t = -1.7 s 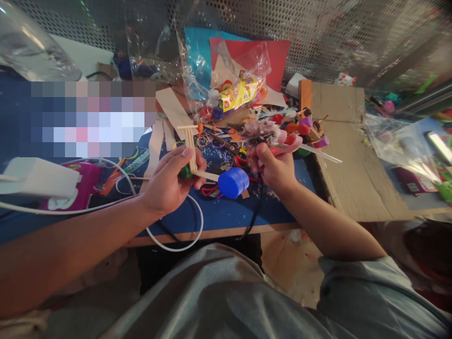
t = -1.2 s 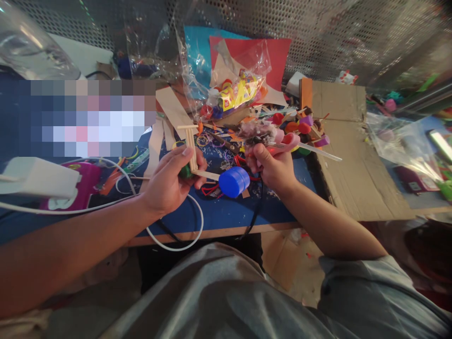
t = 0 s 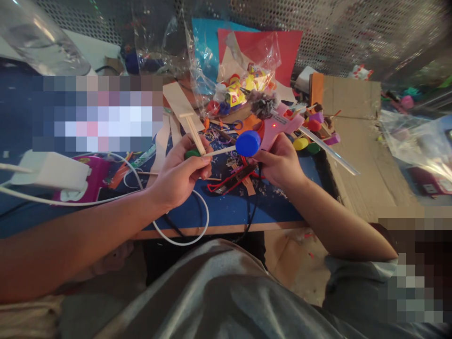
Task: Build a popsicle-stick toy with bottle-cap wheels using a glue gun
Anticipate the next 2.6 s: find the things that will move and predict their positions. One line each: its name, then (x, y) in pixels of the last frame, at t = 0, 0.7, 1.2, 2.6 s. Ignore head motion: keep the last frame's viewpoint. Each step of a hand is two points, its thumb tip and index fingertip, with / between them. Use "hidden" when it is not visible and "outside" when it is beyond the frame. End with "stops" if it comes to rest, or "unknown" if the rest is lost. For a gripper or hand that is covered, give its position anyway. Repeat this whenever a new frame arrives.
pink hot glue gun: (277, 125) (282, 128) (289, 124) (284, 130)
left hand: (214, 162)/(206, 147) (214, 171)/(209, 150) (213, 150)/(208, 146) (226, 174)/(228, 170)
right hand: (245, 151)/(253, 138) (240, 159)/(253, 142) (245, 155)/(267, 130) (248, 173)/(257, 140)

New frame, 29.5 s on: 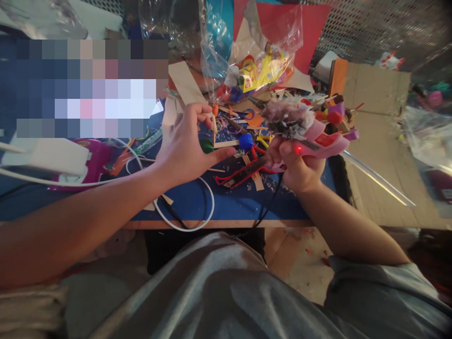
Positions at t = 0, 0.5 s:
left hand: (233, 151)/(213, 116) (216, 156)/(216, 136)

